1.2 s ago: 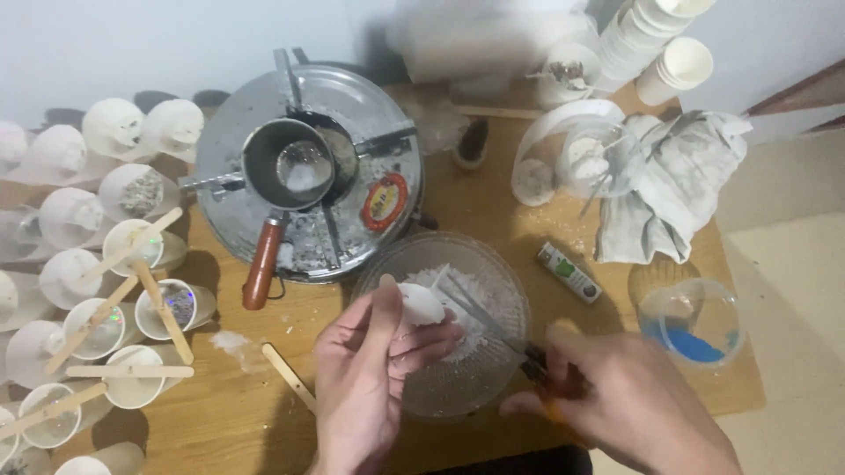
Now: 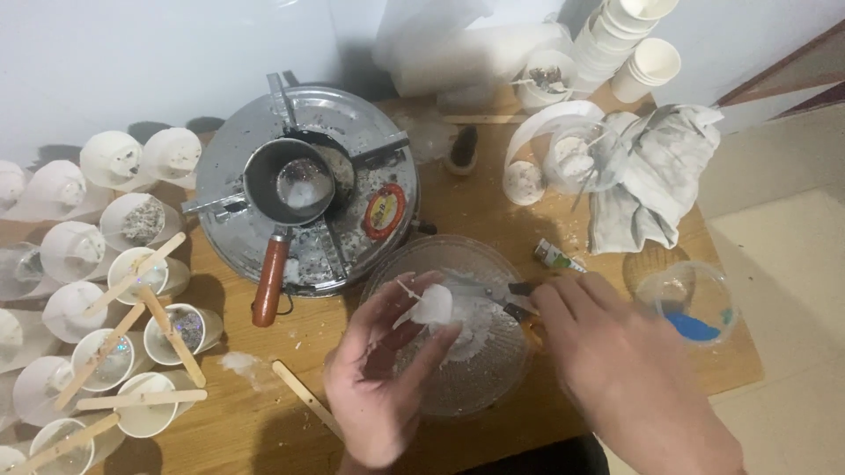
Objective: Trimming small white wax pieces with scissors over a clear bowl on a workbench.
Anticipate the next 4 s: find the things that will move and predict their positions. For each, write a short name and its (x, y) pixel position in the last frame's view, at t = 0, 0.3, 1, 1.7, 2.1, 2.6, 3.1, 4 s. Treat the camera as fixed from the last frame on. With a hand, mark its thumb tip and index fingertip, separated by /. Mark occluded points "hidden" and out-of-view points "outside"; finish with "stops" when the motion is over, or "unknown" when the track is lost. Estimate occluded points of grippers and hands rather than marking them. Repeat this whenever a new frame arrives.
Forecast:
white wax piece with wick: (433, 305) (487, 295) (474, 311) (480, 321) (482, 325) (484, 330) stops
left hand: (454, 336)/(410, 284) (500, 323)/(467, 273) (489, 328)/(473, 291) (501, 349)/(476, 290) (487, 342)/(497, 309) (477, 363)/(478, 324) (449, 335)/(450, 289) (486, 329)/(469, 320)
right hand: (562, 327)/(555, 325) (562, 317)/(549, 296) (548, 285)/(578, 284) (521, 356)/(534, 319) (611, 274)/(625, 276) (657, 261)/(659, 251) (716, 308)/(695, 308) (528, 341)/(545, 318)

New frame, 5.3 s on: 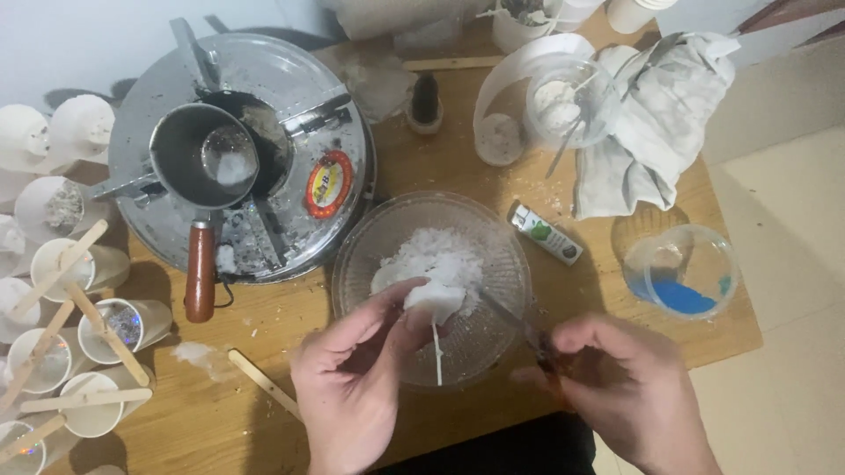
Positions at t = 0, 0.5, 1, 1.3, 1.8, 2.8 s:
orange-handled scissors: (532, 336) (549, 348) (519, 343) (501, 338) (492, 342) (486, 363)
white wax piece with wick: (434, 301) (432, 300) (433, 303) (432, 303) (426, 308) (411, 301)
left hand: (424, 312)/(423, 284) (427, 310)/(423, 284) (428, 313)/(424, 288) (425, 313)/(422, 286) (414, 312)/(420, 290) (395, 296)/(400, 273)
right hand: (524, 386)/(557, 365) (529, 379)/(583, 338) (485, 423)/(584, 369) (466, 395)/(560, 365) (484, 372)/(542, 374) (467, 398)/(524, 395)

